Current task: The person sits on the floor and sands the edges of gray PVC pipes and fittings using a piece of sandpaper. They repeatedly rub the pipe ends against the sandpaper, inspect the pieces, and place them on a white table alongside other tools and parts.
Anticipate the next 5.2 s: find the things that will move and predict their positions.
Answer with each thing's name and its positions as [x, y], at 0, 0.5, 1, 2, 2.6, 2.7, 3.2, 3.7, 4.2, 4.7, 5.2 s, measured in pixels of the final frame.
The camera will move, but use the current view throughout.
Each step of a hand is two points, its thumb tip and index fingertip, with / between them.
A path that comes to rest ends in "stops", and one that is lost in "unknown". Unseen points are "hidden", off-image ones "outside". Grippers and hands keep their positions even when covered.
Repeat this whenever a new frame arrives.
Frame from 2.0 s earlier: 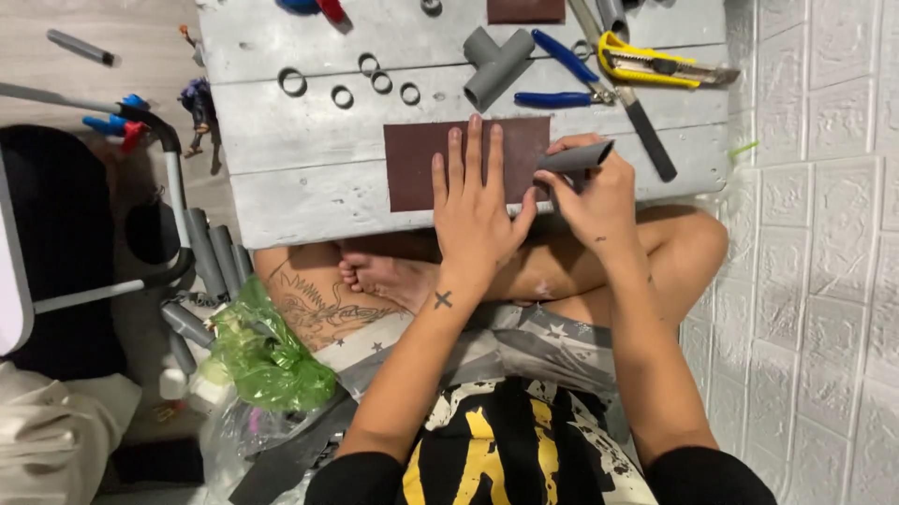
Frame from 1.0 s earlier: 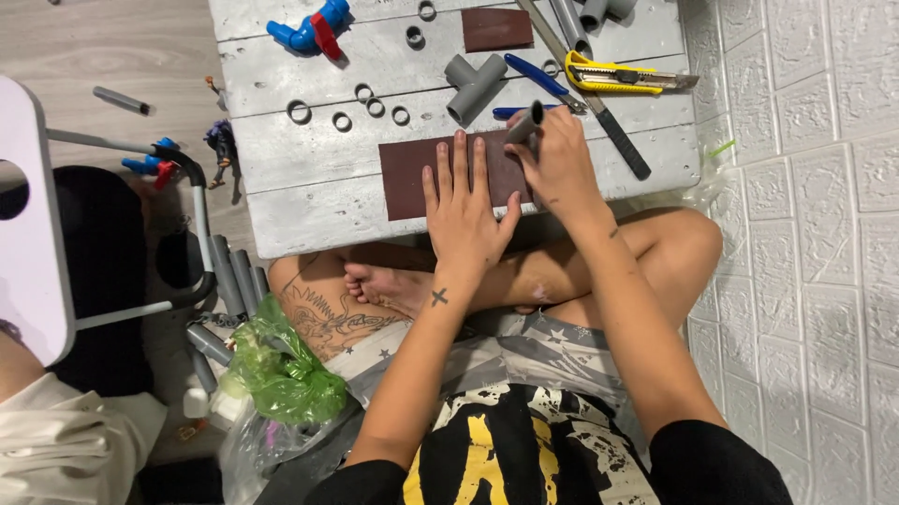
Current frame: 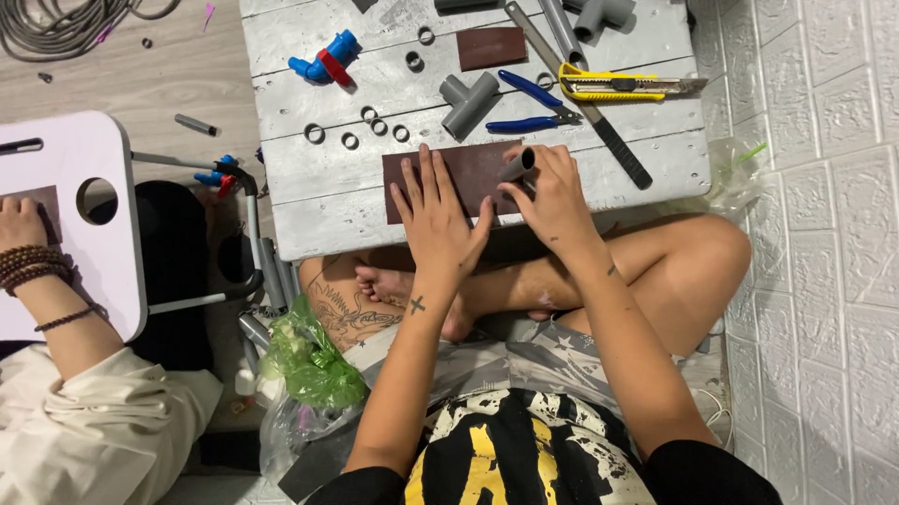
gray PVC pipe with a tapered end: [518, 166] [502, 165] [507, 177] [506, 152] [503, 152] [519, 166] [509, 151] [497, 158] [495, 169] [505, 177] [591, 170]
left hand: [489, 201]/[436, 152] [494, 199]/[435, 153] [491, 200]/[432, 154] [493, 199]/[434, 153] [493, 198]/[434, 152] [492, 197]/[432, 153] [492, 200]/[430, 154] [492, 204]/[432, 157] [493, 202]/[433, 154] [495, 202]/[433, 154] [465, 190]/[433, 152]
right hand: [500, 186]/[506, 158] [486, 179]/[490, 160] [488, 190]/[493, 174] [484, 171]/[494, 152] [482, 169]/[490, 150] [495, 183]/[504, 165] [494, 169]/[503, 155] [484, 175]/[494, 163] [478, 190]/[483, 175] [488, 194]/[495, 172] [522, 179]/[555, 167]

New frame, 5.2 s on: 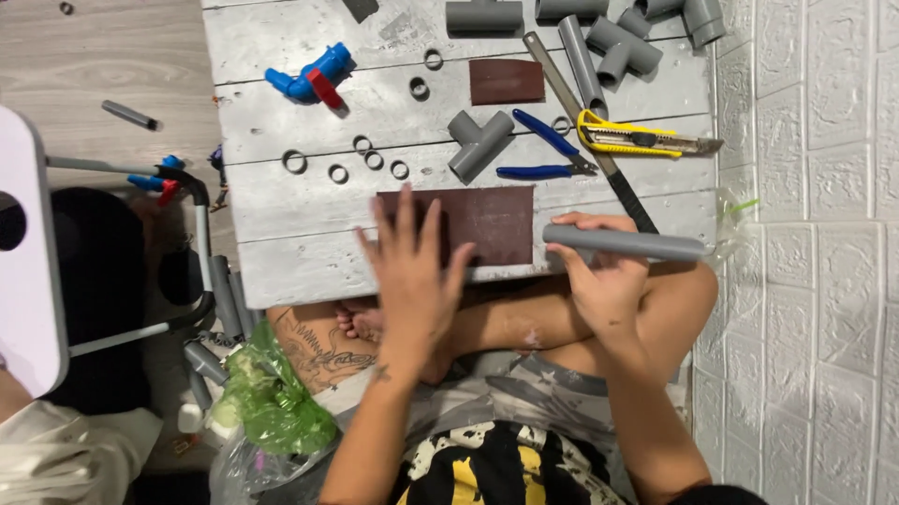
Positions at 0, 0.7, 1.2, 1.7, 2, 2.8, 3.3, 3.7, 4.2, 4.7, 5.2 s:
gray PVC pipe with a tapered end: [622, 243] [628, 263] [601, 293] [548, 287] [551, 316] [587, 269] [583, 258] [564, 236] [505, 229] [498, 210] [520, 216]
left hand: [472, 243]/[437, 199] [416, 251]/[424, 236] [472, 308]/[465, 276] [505, 359]/[474, 310] [508, 390]/[485, 361] [452, 238]/[467, 232] [498, 279]/[506, 269] [414, 252]/[428, 263] [455, 260]/[431, 212] [465, 260]/[426, 205] [466, 259]/[428, 206]
right hand: [542, 243]/[580, 233] [551, 264]/[584, 250] [519, 328]/[559, 292] [544, 327]/[537, 277] [553, 365]/[539, 309] [517, 284]/[550, 257] [517, 271]/[548, 248] [486, 253]/[512, 230] [489, 236]/[487, 216] [478, 220]/[480, 202] [497, 226]/[504, 214]

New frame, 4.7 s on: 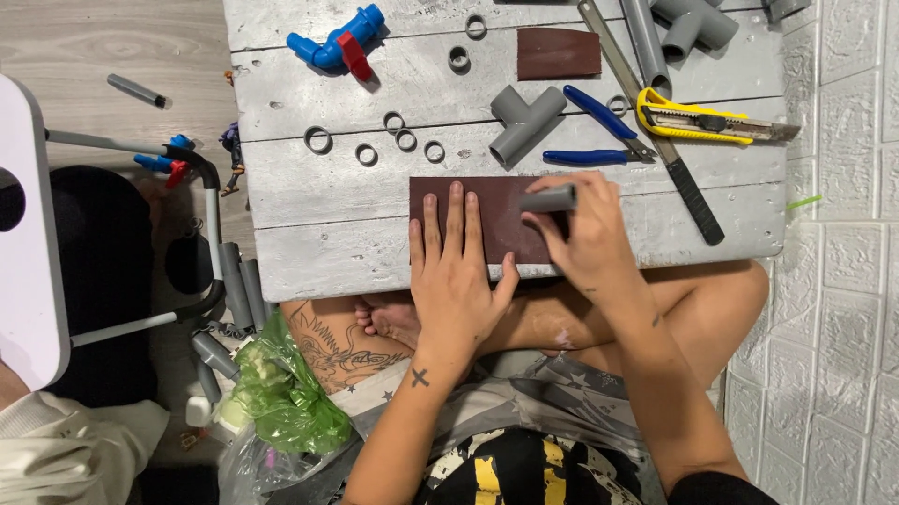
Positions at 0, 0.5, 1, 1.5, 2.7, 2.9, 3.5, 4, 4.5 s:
gray PVC pipe with a tapered end: [549, 201] [573, 208] [549, 236] [536, 200] [564, 230] [554, 202] [544, 194] [564, 228] [815, 255]
left hand: [509, 255]/[471, 193] [511, 254]/[473, 194] [512, 254]/[477, 194] [514, 256]/[477, 196] [513, 254]/[477, 195] [514, 255]/[478, 196] [515, 254]/[476, 195] [516, 254]/[479, 196] [452, 275]/[475, 265]
right hand: [526, 211]/[531, 191] [546, 218]/[556, 205] [523, 244]/[532, 229] [512, 215]/[526, 193] [535, 238]/[552, 218] [528, 215]/[543, 199] [521, 215]/[534, 194] [534, 233]/[556, 213] [655, 317]/[713, 242]

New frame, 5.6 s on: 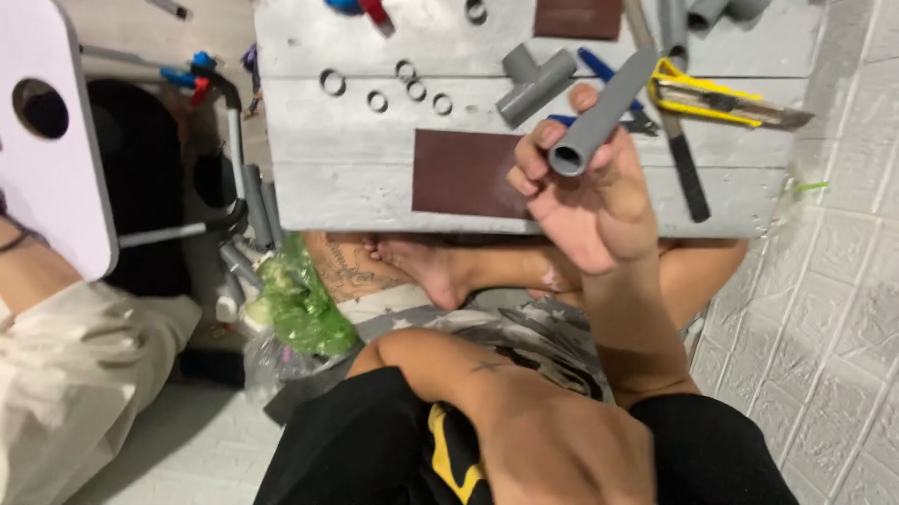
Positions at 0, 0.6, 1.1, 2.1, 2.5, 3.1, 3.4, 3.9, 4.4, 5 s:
gray PVC pipe with a tapered end: [603, 112] [600, 124] [563, 154] outside outside outside outside outside outside outside
small folded piece of brown sandpaper: [577, 15] [577, 15] [577, 15] outside outside outside outside outside outside outside
left hand: outside/[544, 490] [528, 193]/[510, 179] [497, 190]/[499, 188] outside outside outside outside outside outside outside
right hand: [603, 157]/[587, 113] [574, 166]/[573, 115] [526, 186]/[534, 147] [579, 11]/outside outside outside outside outside outside outside

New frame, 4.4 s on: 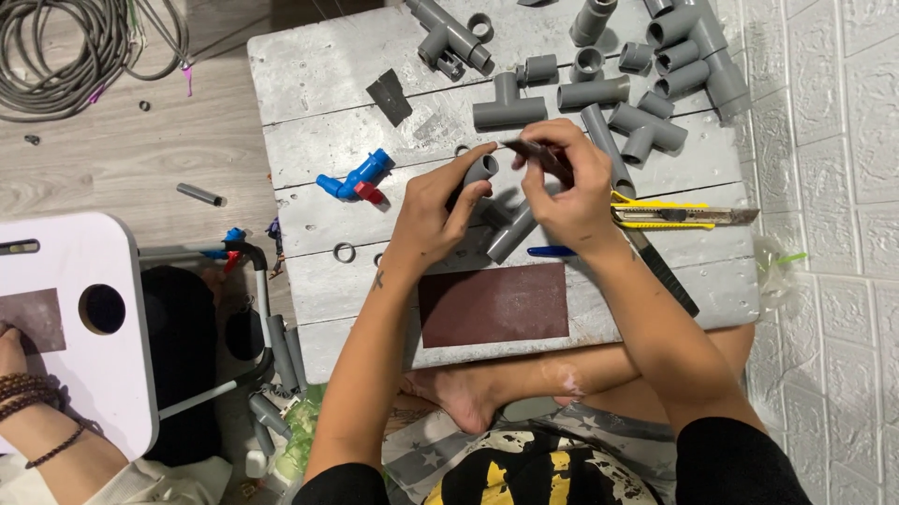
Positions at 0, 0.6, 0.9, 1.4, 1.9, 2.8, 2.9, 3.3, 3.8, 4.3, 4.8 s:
gray PVC pipe with a tapered end: [478, 173] [465, 187] [474, 170] [476, 171] [473, 188] [455, 174] [473, 190] [459, 171] [467, 184] stops
small folded piece of brown sandpaper: [541, 157] [491, 167] [527, 142] [499, 155] [483, 161] [481, 168] [481, 160] [528, 152] [531, 179] [541, 177] [530, 158]
left hand: [487, 183]/[495, 147] [480, 178]/[491, 156] [485, 176]/[489, 143] [489, 176]/[484, 149] [487, 182]/[483, 188] [480, 178]/[483, 182] [482, 182]/[484, 188] [478, 173]/[478, 155] [479, 186]/[488, 160] [479, 186]/[490, 160] [480, 179]/[487, 153]
right hand: [531, 157]/[517, 139] [510, 181]/[470, 160] [531, 164]/[507, 120] [502, 168]/[476, 132] [489, 179]/[463, 142] [490, 185]/[469, 157] [488, 187]/[466, 157] [507, 159]/[512, 137] [510, 188]/[508, 189] [519, 189]/[516, 192] [521, 164]/[503, 154]

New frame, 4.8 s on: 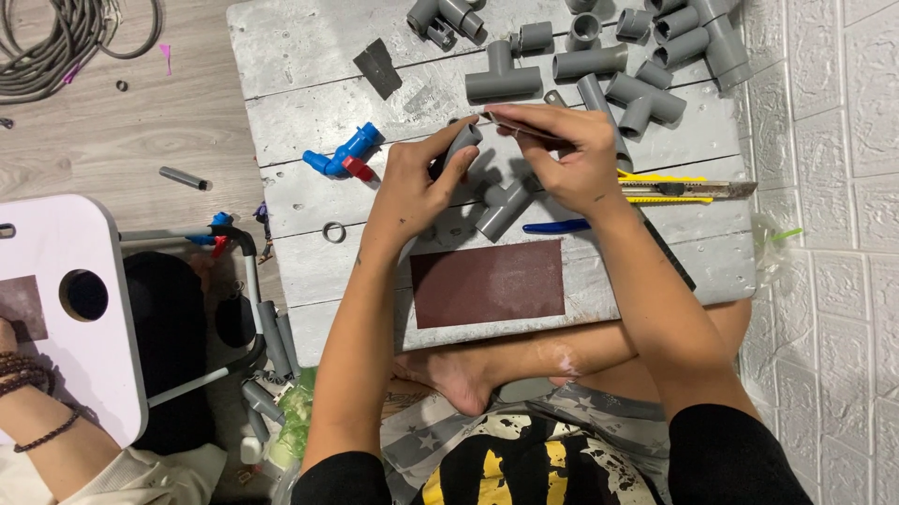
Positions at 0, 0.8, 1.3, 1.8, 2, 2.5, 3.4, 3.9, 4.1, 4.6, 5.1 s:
gray PVC pipe with a tapered end: [459, 146] [506, 187] [548, 310] [525, 280] [530, 286] [523, 284] [537, 268] [527, 273] [537, 244] [533, 264] [530, 268]
small folded piece of brown sandpaper: [525, 128] [514, 102] [514, 102] [514, 102] [514, 102] [514, 102] [514, 102] [514, 102] [514, 102] [514, 102] hidden
left hand: [473, 147]/[481, 119] [477, 157]/[473, 132] [471, 307]/[438, 259] [498, 312]/[451, 266] stops
right hand: [517, 129]/[498, 117] [515, 217]/[511, 199] [515, 320]/[525, 295] [506, 298]/[509, 284] [506, 303]/[512, 290] [504, 301]/[513, 288] [515, 287]/[514, 274] [507, 288]/[511, 275] [515, 274]/[521, 261] [511, 286]/[525, 274] [514, 287]/[517, 279]

